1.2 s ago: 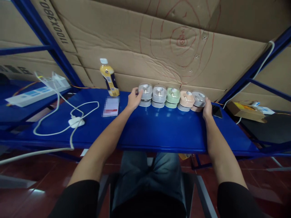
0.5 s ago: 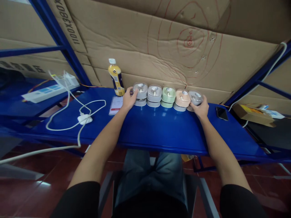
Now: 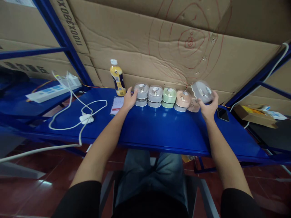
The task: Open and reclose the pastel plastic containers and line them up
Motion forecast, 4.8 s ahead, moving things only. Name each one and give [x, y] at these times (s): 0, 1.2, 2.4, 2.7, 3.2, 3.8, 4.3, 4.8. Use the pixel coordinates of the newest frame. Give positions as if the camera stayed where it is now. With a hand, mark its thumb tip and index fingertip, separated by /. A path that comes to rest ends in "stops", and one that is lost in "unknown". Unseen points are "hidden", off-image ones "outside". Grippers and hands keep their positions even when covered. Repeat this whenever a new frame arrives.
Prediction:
gray plastic container with clear lid: [202, 92] [166, 117] [164, 115] [168, 117] [166, 118] [163, 118] [188, 97] [208, 105]
left hand: [137, 89]/[133, 87] [163, 128]/[163, 106] [161, 120]/[161, 107] [164, 128]/[163, 106] [164, 129]/[164, 108] [162, 128]/[163, 108] [158, 110]/[158, 102] [160, 112]/[159, 106]
right hand: [197, 99]/[210, 90] [167, 121]/[168, 106] [178, 116]/[178, 104] [166, 125]/[164, 108] [163, 126]/[162, 109] [164, 130]/[164, 109] [184, 105]/[196, 92] [202, 108]/[214, 105]

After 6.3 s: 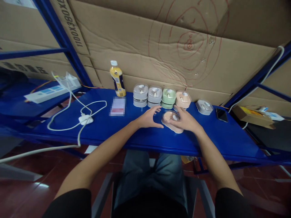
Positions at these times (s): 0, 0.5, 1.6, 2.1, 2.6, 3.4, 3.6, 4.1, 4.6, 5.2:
peach plastic container with clear lid: [172, 121] [164, 120] [161, 114] [167, 118] [168, 119] [168, 119] [167, 120] [178, 111] [196, 108] [194, 110]
left hand: [163, 128]/[163, 107] [162, 131]/[164, 107] [159, 118]/[159, 111] [164, 130]/[163, 104] [165, 130]/[164, 104] [165, 130]/[164, 104] [165, 130]/[164, 106] [163, 126]/[162, 107] stops
right hand: [168, 123]/[173, 107] [160, 130]/[162, 110] [178, 117]/[179, 107] [167, 127]/[166, 110] [166, 127]/[163, 111] [166, 127]/[163, 112] [166, 128]/[163, 112] [177, 117]/[180, 101] [190, 108]/[203, 105] [189, 108]/[201, 109]

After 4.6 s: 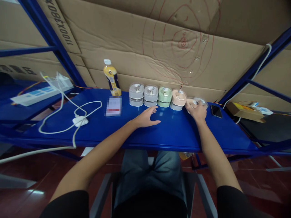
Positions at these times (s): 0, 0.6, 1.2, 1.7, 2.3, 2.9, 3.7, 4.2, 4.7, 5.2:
right hand: [186, 106]/[198, 102] [185, 106]/[197, 106] [185, 106]/[197, 105] [185, 106]/[196, 105] [185, 106]/[195, 105] [185, 106]/[195, 105] [185, 108]/[196, 105] [186, 106]/[197, 105] [189, 105]/[189, 105] [174, 102]/[184, 96]

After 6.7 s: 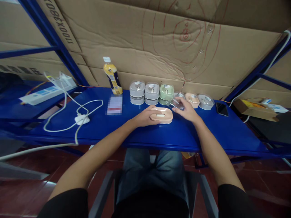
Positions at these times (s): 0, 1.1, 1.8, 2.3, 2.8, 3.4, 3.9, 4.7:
peach plastic container with clear lid: [161, 115] [162, 113] [162, 116] [206, 85] [206, 96] stops
gray plastic container with clear lid: [179, 98] [179, 98] [179, 98] [179, 98] [179, 98] [177, 102] [172, 113] [162, 114]
left hand: [160, 123]/[163, 112] [162, 122]/[160, 104] [160, 127]/[161, 104] [158, 114]/[154, 97] [159, 115]/[157, 101] [159, 115]/[158, 102] [162, 123]/[160, 102] [159, 121]/[161, 116]
right hand: [172, 109]/[173, 99] [165, 120]/[164, 103] [163, 126]/[159, 107] [197, 93]/[217, 83] [202, 96]/[217, 93] [170, 108]/[175, 100] [168, 116]/[170, 104] [175, 109]/[177, 101]

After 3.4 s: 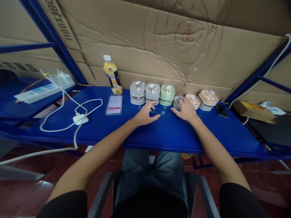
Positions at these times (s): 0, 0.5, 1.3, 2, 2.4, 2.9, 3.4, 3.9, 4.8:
gray plastic container with clear lid: [178, 103] [173, 114] [163, 115] [164, 114] [164, 116] [163, 117] [175, 113] [181, 104] [179, 100]
left hand: [160, 115]/[159, 103] [162, 124]/[161, 102] [159, 122]/[162, 117] [160, 122]/[160, 104] [162, 126]/[162, 104] [160, 127]/[162, 106] [159, 118]/[159, 107] [159, 118]/[160, 110] [159, 117]/[160, 112]
right hand: [171, 108]/[175, 101] [169, 116]/[170, 104] [176, 110]/[178, 102] [170, 118]/[170, 101] [163, 124]/[161, 106] [164, 128]/[162, 107] [176, 122]/[180, 106] [181, 110]/[185, 111] [162, 94]/[172, 90]

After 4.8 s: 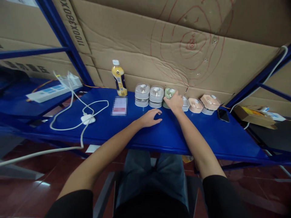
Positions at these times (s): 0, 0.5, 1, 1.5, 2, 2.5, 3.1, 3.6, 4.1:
green plastic container with clear lid: [170, 94] [176, 97] [165, 115] [165, 117] [163, 114] [163, 114] [167, 118] [167, 119] [181, 102]
left hand: [162, 120]/[163, 115] [159, 108]/[160, 103] [162, 123]/[161, 107] [162, 126]/[162, 107] [161, 119]/[161, 116] [162, 121]/[161, 105] [164, 128]/[165, 105] [163, 129]/[166, 106] [162, 117]/[159, 100]
right hand: [165, 97]/[175, 94] [182, 99]/[181, 94] [170, 126]/[166, 109] [169, 119]/[169, 105] [179, 111]/[181, 104] [173, 118]/[174, 104] [166, 125]/[164, 109] [166, 126]/[164, 110] [178, 110]/[185, 96]

